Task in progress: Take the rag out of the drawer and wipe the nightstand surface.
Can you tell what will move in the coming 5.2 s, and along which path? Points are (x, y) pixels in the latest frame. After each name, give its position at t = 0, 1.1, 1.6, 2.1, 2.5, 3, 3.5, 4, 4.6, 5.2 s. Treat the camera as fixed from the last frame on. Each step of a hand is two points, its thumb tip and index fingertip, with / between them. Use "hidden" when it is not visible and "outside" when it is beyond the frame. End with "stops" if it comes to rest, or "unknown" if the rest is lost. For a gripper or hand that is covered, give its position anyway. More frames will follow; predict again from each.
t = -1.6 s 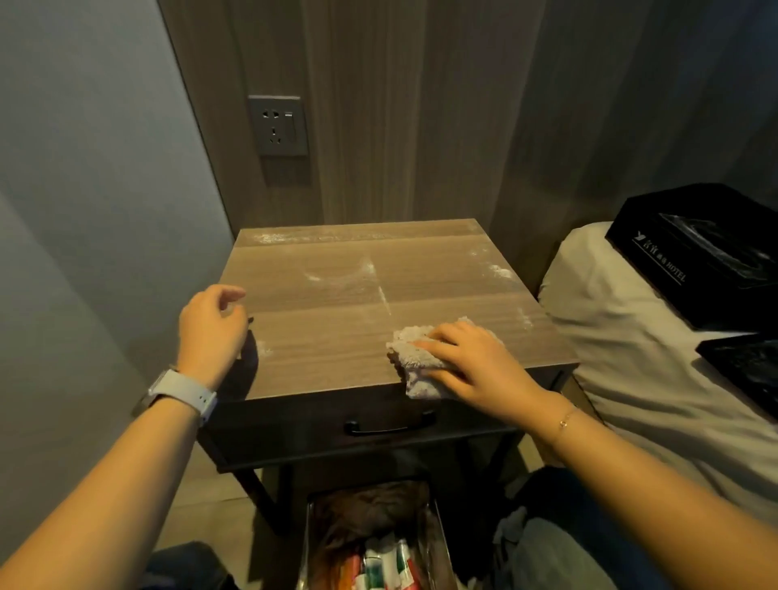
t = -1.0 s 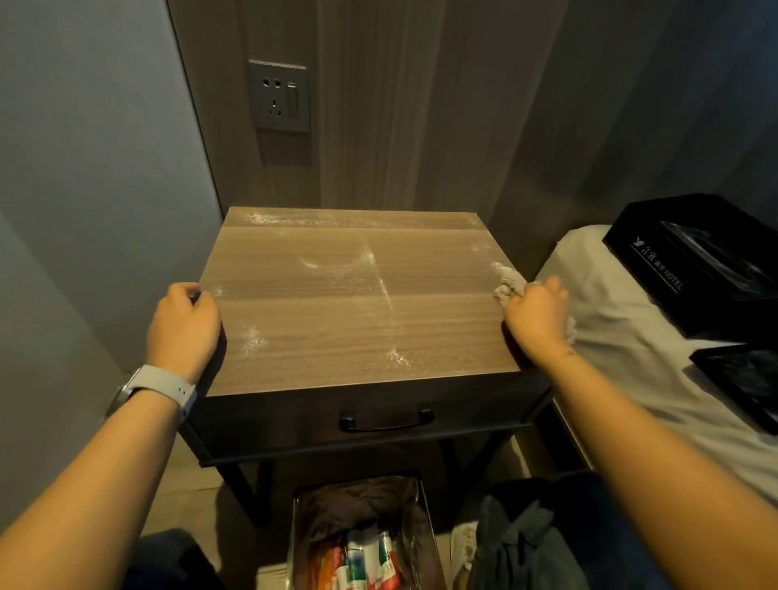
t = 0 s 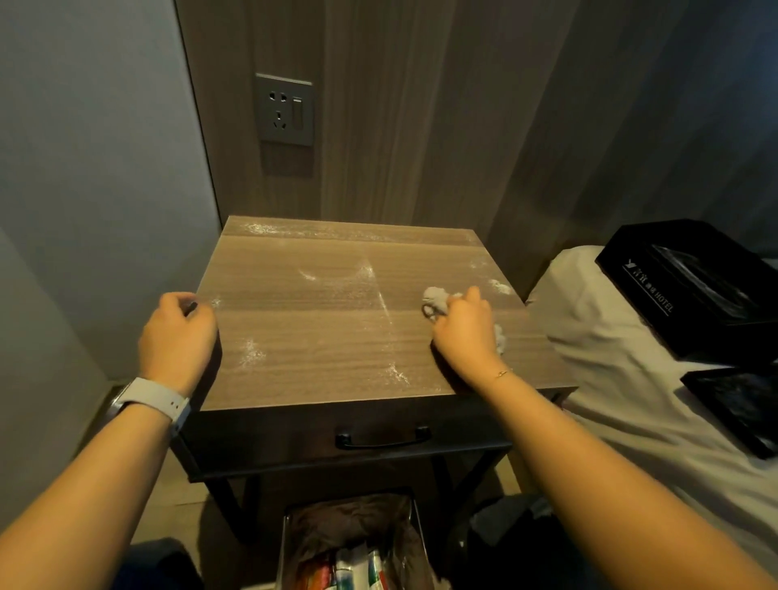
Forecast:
light gray rag: (447, 309) (409, 270) (489, 260) (442, 252) (447, 235) (480, 235) (464, 235) (454, 228) (472, 231) (418, 210)
left hand: (202, 304)/(193, 294) (210, 276)/(217, 290) (210, 275)/(219, 284) (211, 277)/(215, 277) (211, 277)/(214, 278) (212, 276)/(218, 280) (211, 274)/(218, 283) (209, 269)/(220, 286) (208, 272)/(219, 291) (206, 278)/(215, 292)
right hand: (446, 311)/(449, 314) (402, 269)/(406, 279) (483, 253)/(493, 261) (434, 236)/(430, 247) (444, 241)/(451, 241) (473, 224)/(472, 228) (432, 222)/(440, 222) (446, 213)/(452, 221) (470, 232)/(480, 239) (408, 214)/(419, 220)

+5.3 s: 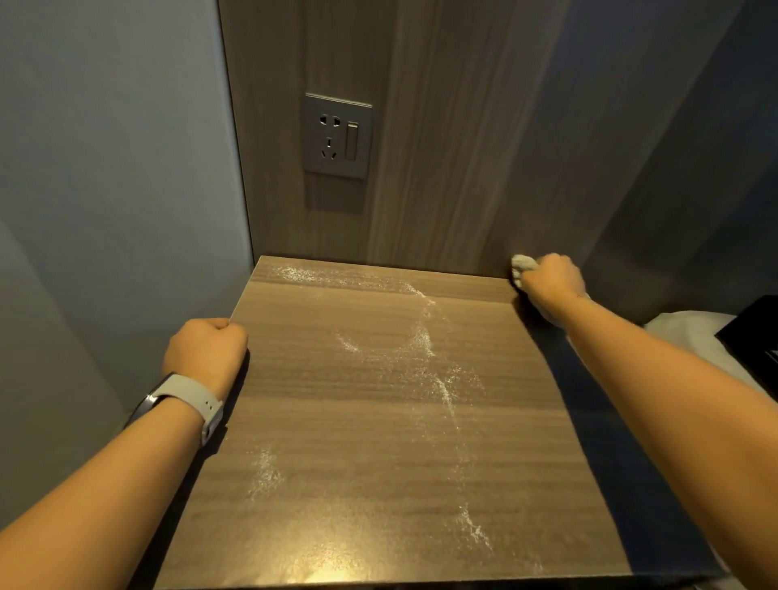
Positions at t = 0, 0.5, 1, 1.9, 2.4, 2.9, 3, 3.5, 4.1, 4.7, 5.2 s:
light gray rag: (524, 270) (371, 273) (348, 287) (305, 264) (270, 258) (280, 275) (286, 260) (240, 351) (218, 431) (163, 463) (143, 543)
left hand: (224, 338)/(234, 350) (225, 338)/(230, 347) (222, 344)/(220, 345) (235, 345)/(223, 339) (231, 339)/(240, 326) (211, 350)/(232, 333) (208, 351)/(229, 332) (196, 366)/(219, 365) (171, 426)/(196, 408) (141, 485)/(175, 459) (148, 514)/(166, 501)
right hand: (516, 275)/(530, 280) (370, 277)/(368, 284) (345, 292)/(345, 292) (311, 270)/(304, 268) (273, 261)/(271, 254) (258, 267)/(259, 274) (267, 252)/(266, 258) (233, 348)/(218, 353) (215, 444)/(199, 437) (161, 493)/(145, 480) (172, 545)/(123, 534)

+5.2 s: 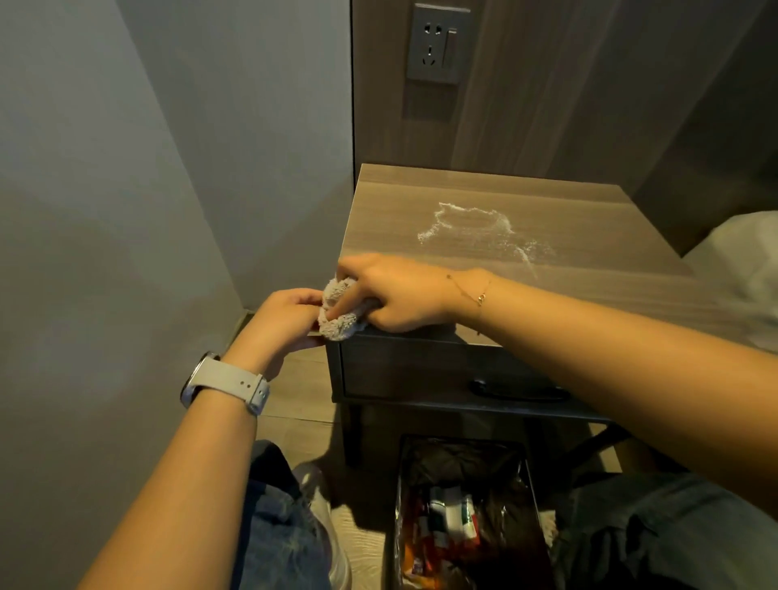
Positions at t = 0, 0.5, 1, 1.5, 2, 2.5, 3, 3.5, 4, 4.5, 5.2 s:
light gray rag: (344, 309) (547, 192) (534, 227) (599, 198) (525, 191) (460, 208) (430, 199) (476, 197) (462, 235) (578, 183) (558, 210)
left hand: (332, 308)/(343, 301) (358, 242)/(356, 239) (361, 236)/(351, 220) (380, 209)/(378, 202) (377, 214)/(377, 197) (381, 212)/(379, 195) (377, 214)/(377, 199) stops
right hand: (363, 309)/(330, 306) (542, 197)/(533, 204) (535, 233)/(528, 243) (592, 183)/(585, 193) (512, 177)/(507, 188) (455, 201)/(449, 207) (429, 201)/(420, 202) (464, 191)/(456, 199) (463, 241)/(448, 244) (583, 187)/(577, 186) (549, 206)/(543, 214)

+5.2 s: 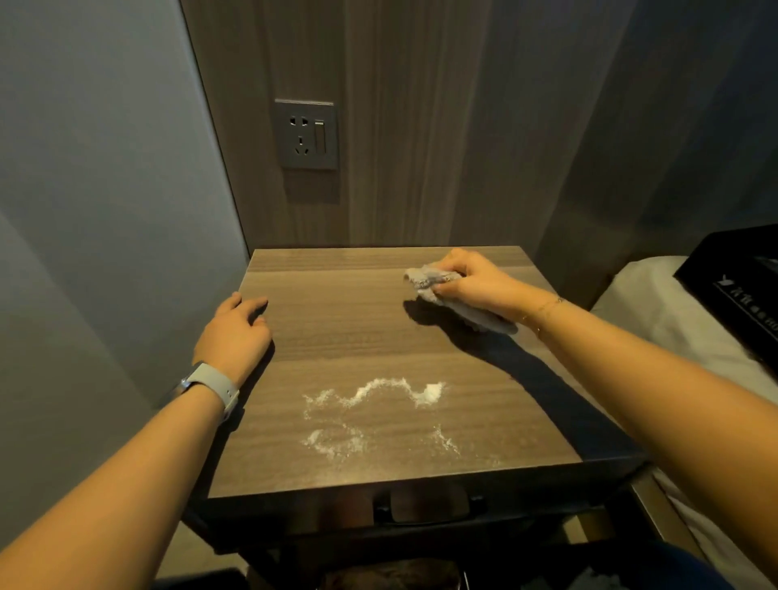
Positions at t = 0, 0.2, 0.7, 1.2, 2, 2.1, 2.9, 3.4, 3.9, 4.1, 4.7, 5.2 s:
light gray rag: (447, 294) (446, 314) (589, 370) (482, 386) (239, 314) (224, 337) (303, 457) (353, 308) (436, 341) (475, 358) (373, 356) (365, 476)
left hand: (257, 315)/(262, 295) (260, 314)/(263, 296) (194, 402)/(202, 368) (174, 435)/(189, 397) (169, 473)/(183, 446) (167, 472)/(184, 448) (139, 472)/(157, 433) (217, 405)/(231, 378) (279, 413)/(287, 388) (274, 417)/(285, 387) stops
right hand: (436, 291)/(433, 298) (443, 323)/(429, 312) (586, 374)/(580, 382) (475, 368)/(464, 384) (242, 318)/(228, 313) (235, 348)/(216, 339) (345, 438)/(301, 465) (362, 315)/(343, 304) (432, 339)/(412, 328) (479, 368)/(463, 356) (372, 357)/(354, 346) (400, 489)/(346, 474)

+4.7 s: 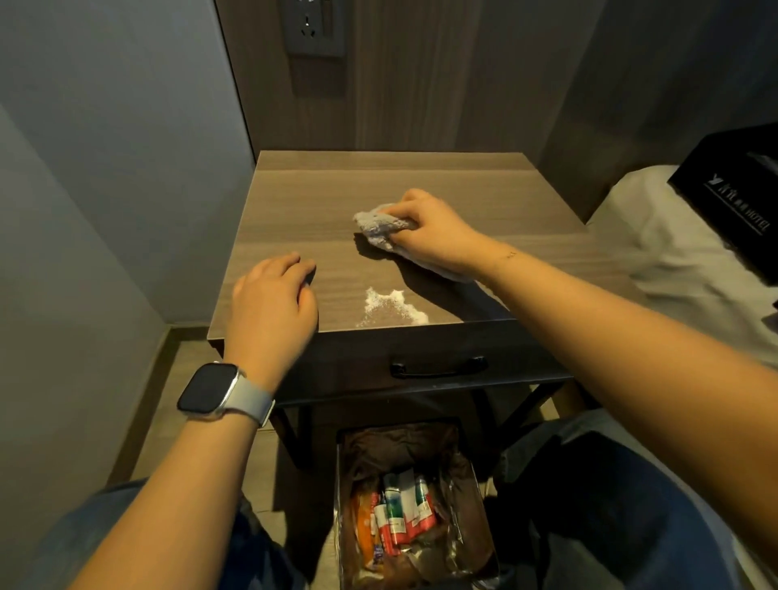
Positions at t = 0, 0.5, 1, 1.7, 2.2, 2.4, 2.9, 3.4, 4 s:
light gray rag: (389, 231) (388, 324) (359, 283) (414, 353) (592, 265) (609, 250) (553, 235) (466, 252) (437, 202)
left hand: (301, 283)/(308, 261) (302, 281)/(309, 260) (299, 284)/(308, 261) (298, 280)/(310, 259) (398, 268)/(407, 253) (397, 263)/(406, 250) (387, 267)/(400, 254) (363, 228)/(356, 208) (362, 232)/(362, 207)
right hand: (389, 230)/(371, 223) (418, 331)/(371, 319) (380, 292)/(345, 274) (450, 371)/(396, 339) (574, 284)/(570, 243) (611, 255)/(601, 247) (539, 231)/(522, 229) (461, 261)/(446, 268) (440, 215)/(426, 203)

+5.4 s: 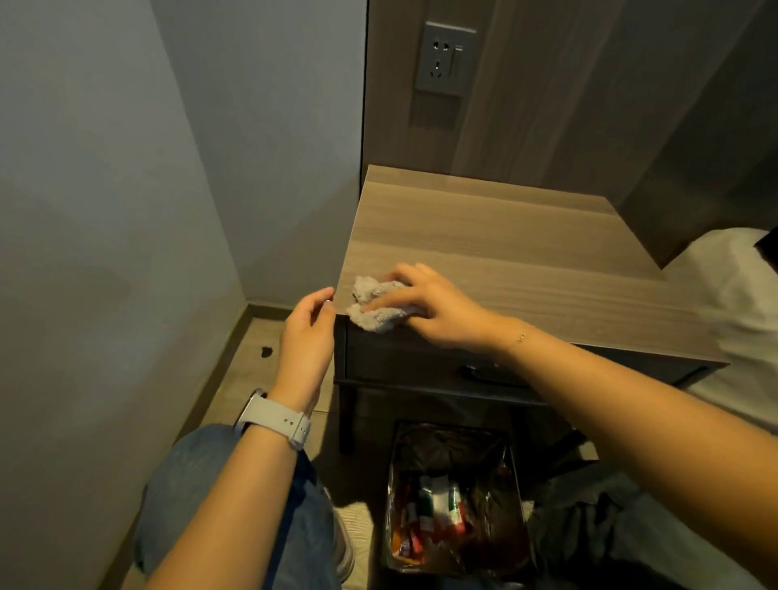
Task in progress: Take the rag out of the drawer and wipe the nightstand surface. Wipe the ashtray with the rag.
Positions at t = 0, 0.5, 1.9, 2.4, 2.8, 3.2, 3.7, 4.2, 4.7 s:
light gray rag: (382, 304) (498, 312) (490, 270) stops
dark teal ashtray: outside outside outside outside outside outside (766, 335) (499, 249) (410, 215)
coiled white cable: hidden hidden hidden outside outside outside outside (633, 264) (610, 272)
left hand: (330, 299)/(336, 283) (372, 316)/(376, 297) (577, 348)/(602, 328) outside outside outside outside (606, 278)/(543, 196) (488, 247)/(426, 161)
right hand: (409, 315)/(369, 308) (519, 331)/(483, 312) (679, 399)/(676, 365) outside outside outside outside (606, 270)/(605, 269) (487, 257)/(476, 228)

